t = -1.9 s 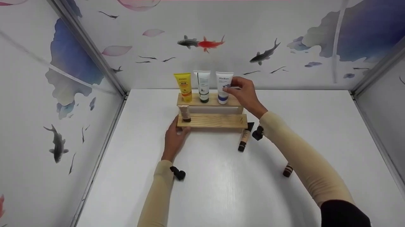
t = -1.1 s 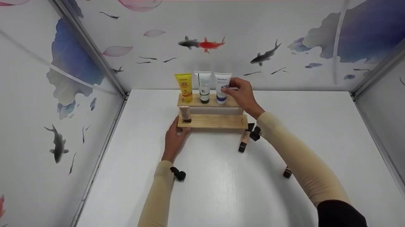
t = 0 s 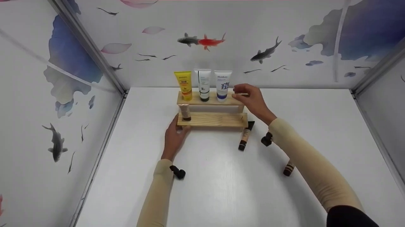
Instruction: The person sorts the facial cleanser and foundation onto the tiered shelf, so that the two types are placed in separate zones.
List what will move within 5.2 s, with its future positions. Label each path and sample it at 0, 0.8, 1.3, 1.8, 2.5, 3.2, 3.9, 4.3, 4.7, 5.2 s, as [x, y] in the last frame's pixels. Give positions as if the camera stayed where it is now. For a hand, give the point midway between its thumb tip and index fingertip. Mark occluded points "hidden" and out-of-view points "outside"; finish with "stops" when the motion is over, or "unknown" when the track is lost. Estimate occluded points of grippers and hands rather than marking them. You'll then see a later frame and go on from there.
light beige foundation tube with black ends: [246, 136] [246, 136] [246, 136] [246, 136] [247, 136] [248, 137] [248, 138] [250, 138] [259, 132] [263, 126]
right hand: [236, 92] [249, 102] [254, 109] [256, 115] [255, 121] [254, 125] [248, 128] [251, 129] [260, 121] [267, 116]

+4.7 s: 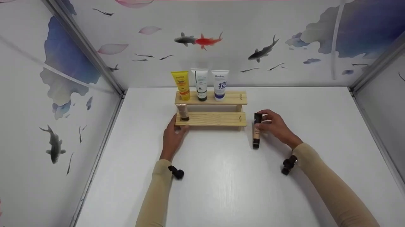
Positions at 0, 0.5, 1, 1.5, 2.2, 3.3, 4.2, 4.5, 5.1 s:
light beige foundation tube with black ends: [257, 131] [261, 125] [264, 121] [265, 117] [261, 114] [250, 114] [235, 113] [230, 112] [221, 113]
right hand: [258, 120] [265, 115] [268, 115] [269, 111] [265, 109] [252, 108] [236, 107] [231, 107] [223, 107]

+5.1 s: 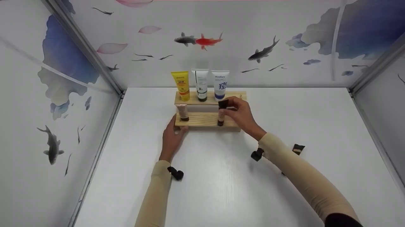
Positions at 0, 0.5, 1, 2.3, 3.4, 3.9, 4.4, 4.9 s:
light beige foundation tube with black ends: [221, 113] [215, 112] [207, 112] [201, 111] stops
right hand: [223, 108] [216, 107] [209, 107] [202, 107] [214, 111] [227, 111] [238, 111] [248, 110]

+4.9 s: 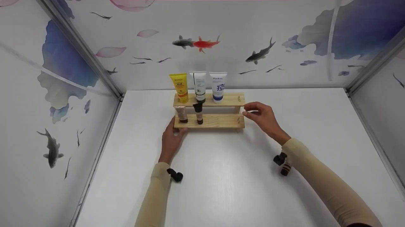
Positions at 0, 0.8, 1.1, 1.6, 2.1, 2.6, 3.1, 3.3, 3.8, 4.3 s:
tan foundation tube with black stripes: [287, 168] [287, 168] [287, 168] [287, 168] [287, 168] [287, 168] [287, 168] [290, 159] stops
right hand: [246, 111] [263, 117] [269, 120] [280, 126] [289, 130] [297, 134] [301, 140] [302, 142] [305, 146] [303, 150]

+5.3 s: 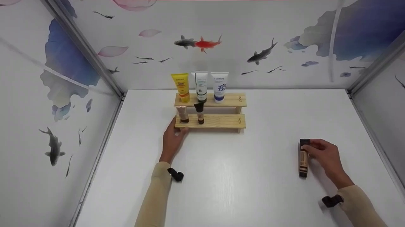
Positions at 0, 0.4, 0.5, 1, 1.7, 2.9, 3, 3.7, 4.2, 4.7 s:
tan foundation tube with black stripes: [304, 158] [303, 151] [301, 148] [299, 140] [291, 132] [276, 126] [275, 125] [271, 121] [265, 119] [258, 117]
right hand: [307, 144] [309, 139] [309, 138] [309, 132] [301, 126] [284, 120] [284, 119] [279, 116] [273, 113] [265, 111]

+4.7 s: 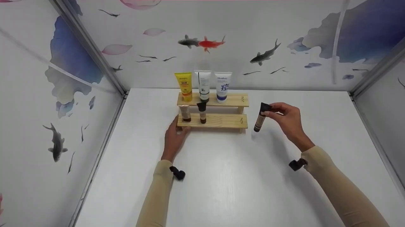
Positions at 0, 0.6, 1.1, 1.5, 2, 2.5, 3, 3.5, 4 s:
tan foundation tube with black stripes: [261, 117] [251, 112] [241, 111] [235, 111] [232, 112] [227, 111] [223, 111] stops
right hand: [267, 111] [257, 106] [247, 105] [240, 105] [236, 107] [231, 106] [229, 105] stops

